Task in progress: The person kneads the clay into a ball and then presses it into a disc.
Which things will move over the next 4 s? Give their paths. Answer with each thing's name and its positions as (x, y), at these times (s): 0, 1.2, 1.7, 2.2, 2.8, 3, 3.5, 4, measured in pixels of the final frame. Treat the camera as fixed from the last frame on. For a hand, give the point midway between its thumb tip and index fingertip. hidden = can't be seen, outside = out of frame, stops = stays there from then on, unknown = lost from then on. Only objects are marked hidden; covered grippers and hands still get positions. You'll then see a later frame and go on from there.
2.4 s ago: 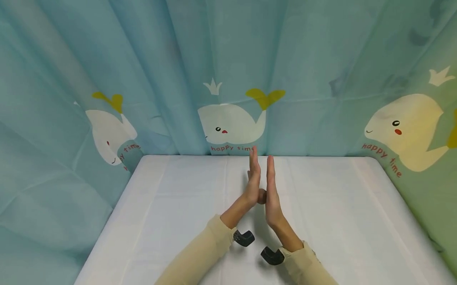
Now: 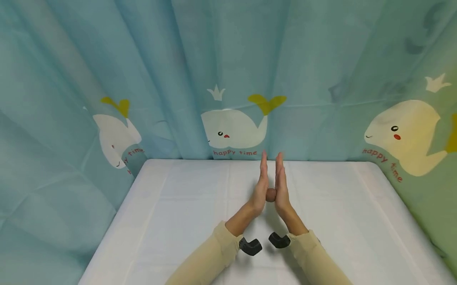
right hand: (281, 161) (286, 156) (284, 158) (281, 162) (275, 164) (281, 155) (274, 163) (272, 168)

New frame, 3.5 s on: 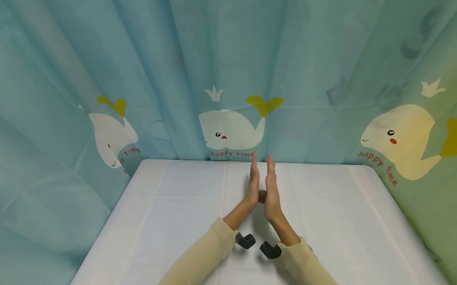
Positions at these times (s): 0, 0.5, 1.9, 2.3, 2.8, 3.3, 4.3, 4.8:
brown clay ball: (262, 196) (262, 197) (264, 195) (270, 192) (265, 192) (261, 195) (268, 194) (267, 193)
right hand: (271, 165) (269, 170) (273, 166) (279, 157) (274, 155) (268, 165) (277, 160) (277, 159)

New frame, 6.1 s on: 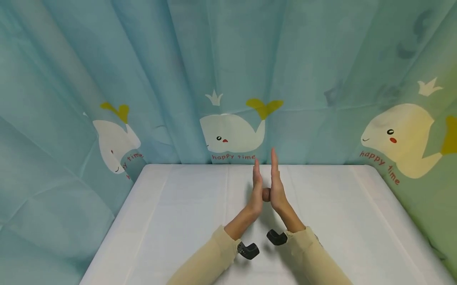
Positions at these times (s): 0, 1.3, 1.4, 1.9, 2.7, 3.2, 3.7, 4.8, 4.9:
right hand: (273, 160) (274, 163) (276, 162) (269, 163) (273, 162) (276, 164) (272, 169) (270, 176) (270, 170)

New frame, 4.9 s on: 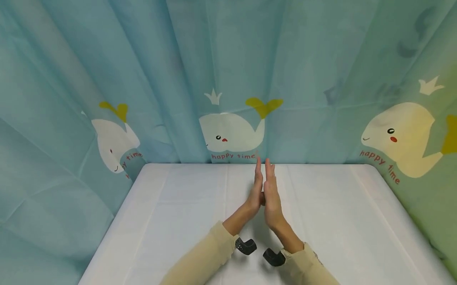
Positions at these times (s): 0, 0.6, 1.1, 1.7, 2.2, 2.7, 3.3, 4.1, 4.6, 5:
brown clay ball: (263, 199) (262, 201) (264, 198) (267, 196) (270, 193) (270, 194) (270, 193) (266, 194) (271, 191) (261, 194)
right hand: (269, 170) (268, 173) (272, 173) (274, 169) (278, 164) (278, 161) (278, 163) (274, 168) (278, 160) (269, 172)

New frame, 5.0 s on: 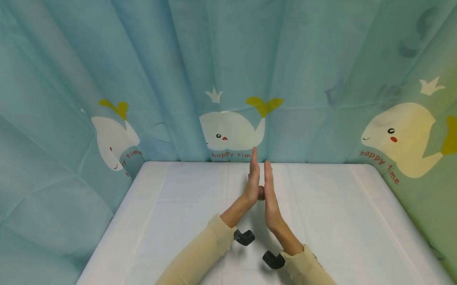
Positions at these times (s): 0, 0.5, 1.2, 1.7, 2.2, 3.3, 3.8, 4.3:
brown clay ball: (261, 193) (267, 194) (270, 195) (274, 197) (271, 202) (259, 202) (261, 202) (267, 197)
left hand: (257, 155) (261, 156) (263, 160) (266, 162) (264, 164) (254, 162) (251, 158) (256, 161)
right hand: (269, 171) (274, 169) (278, 165) (283, 162) (279, 167) (268, 172) (269, 173) (277, 164)

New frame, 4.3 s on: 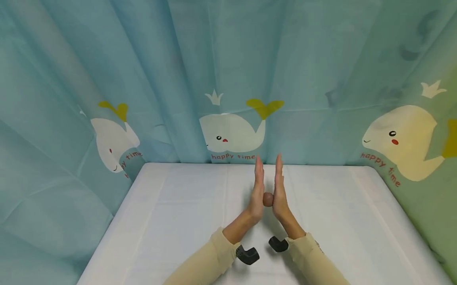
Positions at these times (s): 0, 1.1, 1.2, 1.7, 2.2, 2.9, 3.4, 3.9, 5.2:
brown clay ball: (268, 199) (269, 201) (269, 200) (269, 201) (263, 202) (264, 203) (267, 203) (265, 199) (276, 192)
left hand: (257, 163) (262, 167) (261, 166) (260, 167) (257, 159) (258, 164) (258, 163) (256, 162) (247, 164)
right hand: (277, 166) (277, 164) (278, 166) (275, 164) (273, 177) (273, 176) (275, 176) (271, 167) (281, 163)

